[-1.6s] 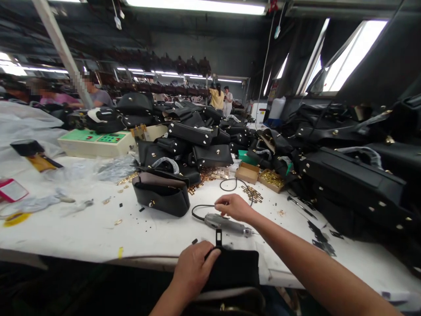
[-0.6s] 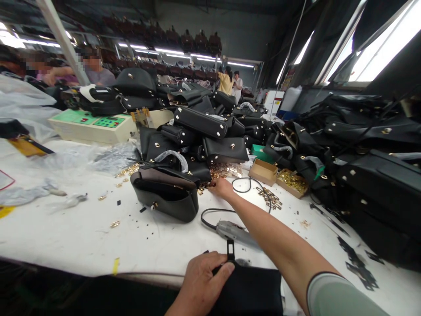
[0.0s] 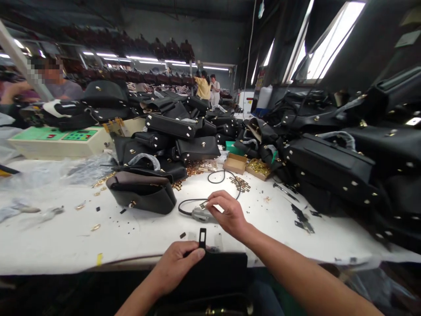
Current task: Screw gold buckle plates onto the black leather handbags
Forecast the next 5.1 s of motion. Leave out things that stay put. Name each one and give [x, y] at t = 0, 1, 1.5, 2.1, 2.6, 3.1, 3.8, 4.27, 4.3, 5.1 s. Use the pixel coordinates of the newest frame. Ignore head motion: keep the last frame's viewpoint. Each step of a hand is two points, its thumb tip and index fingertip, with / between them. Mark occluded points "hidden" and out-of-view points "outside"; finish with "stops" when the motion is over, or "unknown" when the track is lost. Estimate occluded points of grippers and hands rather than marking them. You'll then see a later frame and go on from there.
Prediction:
black leather handbag: [210, 285] [212, 293] [209, 287] [210, 286] [210, 286] [208, 313] [218, 315] [213, 304] stops
gold buckle frame: [203, 205] [210, 226] [205, 225] [205, 225] [206, 227] [206, 272] [213, 247] [211, 242] stops
left hand: [205, 249]/[190, 265] [208, 234]/[209, 226] [204, 228]/[208, 222] [205, 228]/[207, 222] [205, 226]/[206, 225] [201, 283]/[214, 257] [212, 263]/[208, 254] [212, 254]/[213, 251] stops
right hand: [209, 207]/[206, 210] [213, 226]/[210, 225] [208, 225]/[204, 220] [207, 226]/[205, 223] [208, 227]/[206, 222] [215, 271]/[203, 271] [216, 242]/[215, 233] [216, 235]/[212, 231] [217, 235]/[212, 231] [217, 244]/[210, 236]

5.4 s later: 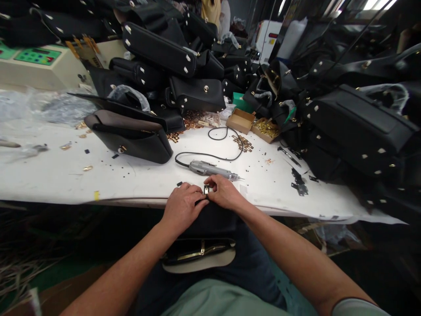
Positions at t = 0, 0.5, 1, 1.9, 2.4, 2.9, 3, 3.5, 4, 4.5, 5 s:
black leather handbag: [203, 235] [202, 236] [205, 237] [211, 214] [210, 222] [203, 236] stops
gold buckle backing plate: hidden hidden hidden [247, 147] [245, 152] [210, 189] [209, 188] [206, 190] stops
right hand: [210, 194]/[204, 185] [208, 192]/[205, 187] [210, 195]/[205, 189] [250, 151]/[248, 151] [247, 155]/[244, 151] [215, 187]/[207, 186] [211, 187]/[204, 183] [207, 187]/[203, 182] [209, 186]/[206, 185] [211, 195]/[206, 188] [210, 195]/[206, 188]

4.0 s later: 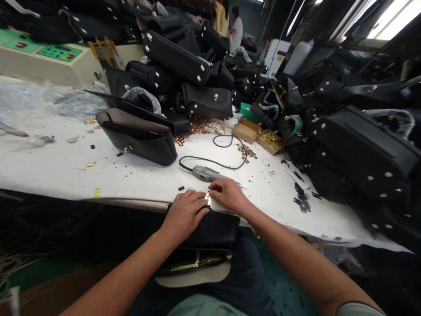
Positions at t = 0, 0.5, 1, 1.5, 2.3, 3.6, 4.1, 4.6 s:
black leather handbag: [201, 246] [201, 245] [201, 245] [201, 245] [201, 246] hidden hidden [217, 223]
grey electric screwdriver: [210, 176] [210, 176] [210, 176] [210, 176] [210, 176] [315, 150] [306, 150] [311, 150]
right hand: [211, 193]/[208, 192] [213, 203]/[208, 195] [212, 202]/[208, 195] [213, 204]/[209, 197] [213, 202]/[208, 200] [305, 141]/[302, 148] [299, 143]/[296, 149] [303, 142]/[297, 149]

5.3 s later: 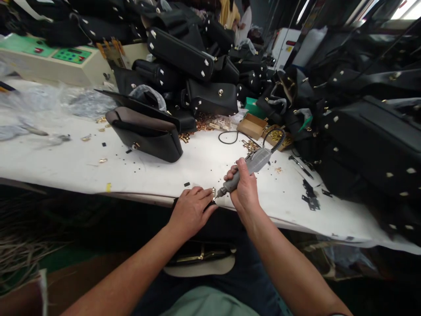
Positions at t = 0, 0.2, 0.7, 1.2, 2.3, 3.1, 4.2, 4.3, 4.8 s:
grey electric screwdriver: [247, 169] [244, 170] [244, 171] [243, 171] [233, 161] [221, 163] [233, 167] stops
right hand: [242, 159]/[239, 167] [239, 160]/[236, 168] [240, 160]/[236, 168] [239, 162]/[234, 171] [218, 158]/[218, 165] [202, 167]/[208, 174] [214, 169]/[216, 175] [213, 169]/[216, 175] [214, 169]/[216, 178]

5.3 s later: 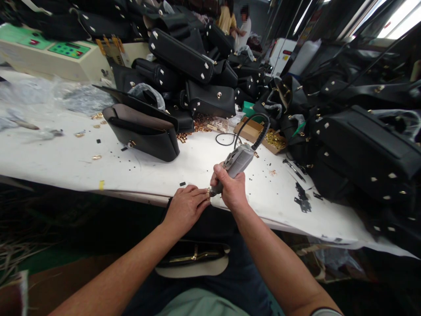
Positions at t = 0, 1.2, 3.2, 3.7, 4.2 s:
black leather handbag: [199, 240] [198, 241] hidden outside hidden
grey electric screwdriver: [233, 167] [217, 170] [224, 173] stops
right hand: [214, 166]/[216, 176] [200, 176]/[207, 183] unknown

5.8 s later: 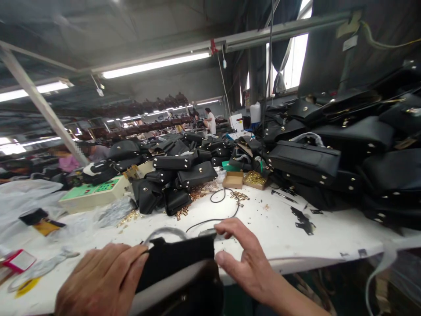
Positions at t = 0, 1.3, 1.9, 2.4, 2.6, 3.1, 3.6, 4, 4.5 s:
black leather handbag: [174, 276] [210, 286] [209, 290] [205, 305] [208, 299] [209, 271] [208, 267] [214, 292] outside
gold buckle frame: hidden hidden hidden hidden hidden hidden [187, 209] [205, 224] [219, 240]
left hand: [144, 261]/[145, 252] [212, 250]/[214, 252] [211, 252]/[214, 251] [204, 265]/[201, 285] [209, 258]/[204, 272] [212, 259]/[211, 270] [212, 261]/[214, 269] [213, 259]/[214, 274] [218, 262]/[223, 268]
right hand: [216, 256]/[213, 232] [212, 248]/[215, 252] [223, 251]/[214, 250] [266, 260]/[261, 257] [228, 240]/[228, 243] [187, 212]/[189, 212] [188, 212]/[189, 213] [207, 223]/[208, 224] [220, 242]/[220, 239]

